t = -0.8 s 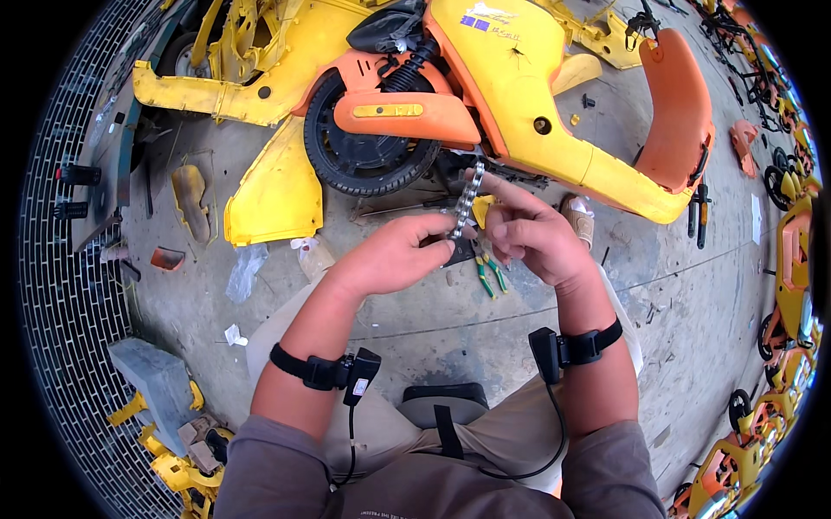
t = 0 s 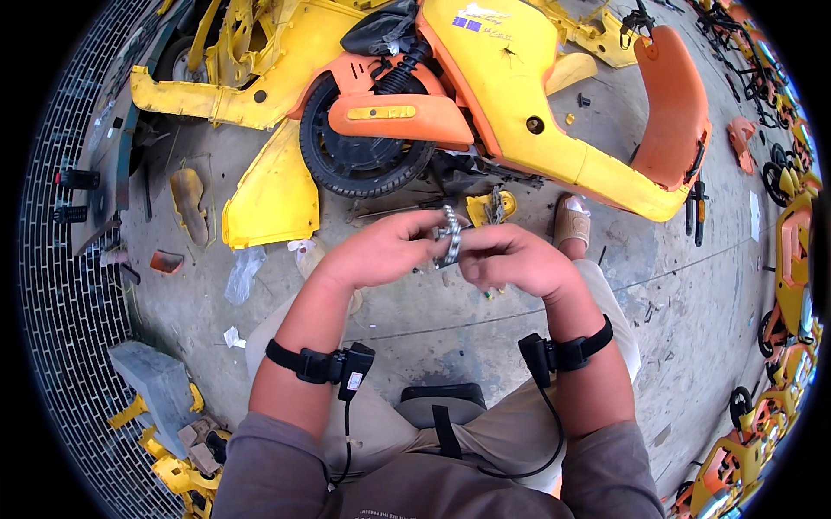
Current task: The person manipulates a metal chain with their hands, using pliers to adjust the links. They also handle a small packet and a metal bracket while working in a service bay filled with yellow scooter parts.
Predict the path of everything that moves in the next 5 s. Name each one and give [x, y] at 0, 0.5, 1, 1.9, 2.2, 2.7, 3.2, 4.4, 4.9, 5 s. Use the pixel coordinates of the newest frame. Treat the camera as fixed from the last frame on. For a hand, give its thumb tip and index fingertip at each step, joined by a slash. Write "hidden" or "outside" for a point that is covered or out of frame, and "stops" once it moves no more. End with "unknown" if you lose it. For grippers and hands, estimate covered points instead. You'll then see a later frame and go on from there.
silver metal chain loop: [452, 236] [480, 223] [466, 235] [451, 208] [449, 186] [418, 186] [442, 203] [453, 177] [457, 174] [458, 173]
left hand: [435, 248]/[462, 225] [460, 263]/[484, 256] [461, 240]/[489, 220] [433, 187]/[466, 190] [415, 179]/[450, 172] [408, 173]/[420, 184] [429, 157]/[448, 185] [403, 137]/[467, 146] [395, 142]/[474, 155] [389, 139]/[466, 151]
right hand: [477, 274]/[440, 251] [502, 247]/[481, 200] [476, 285]/[456, 269] [460, 245]/[458, 243] [460, 227]/[470, 219] [430, 247]/[429, 223] [466, 193]/[460, 202] [522, 154]/[509, 155] [428, 208]/[441, 165] [427, 205]/[442, 162]

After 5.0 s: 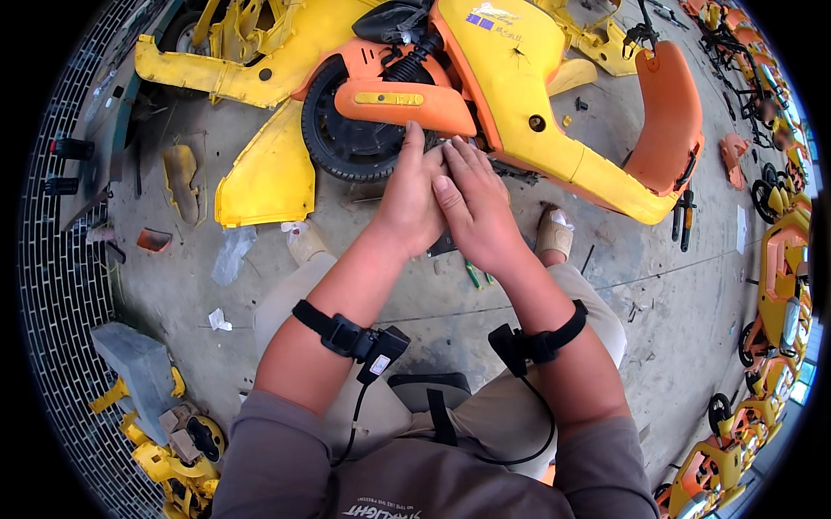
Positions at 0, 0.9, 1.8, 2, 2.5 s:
silver metal chain loop: [474, 158] [480, 152] [489, 165] [493, 167] [468, 163]
left hand: [410, 121]/[480, 139] [413, 113]/[502, 138] [470, 143]/[493, 162] [478, 150]/[491, 161] [449, 134]/[451, 139]
right hand: [440, 187]/[456, 148] [471, 166]/[464, 155] [476, 181]/[496, 157] [478, 184]/[495, 157] [468, 186]/[477, 167]

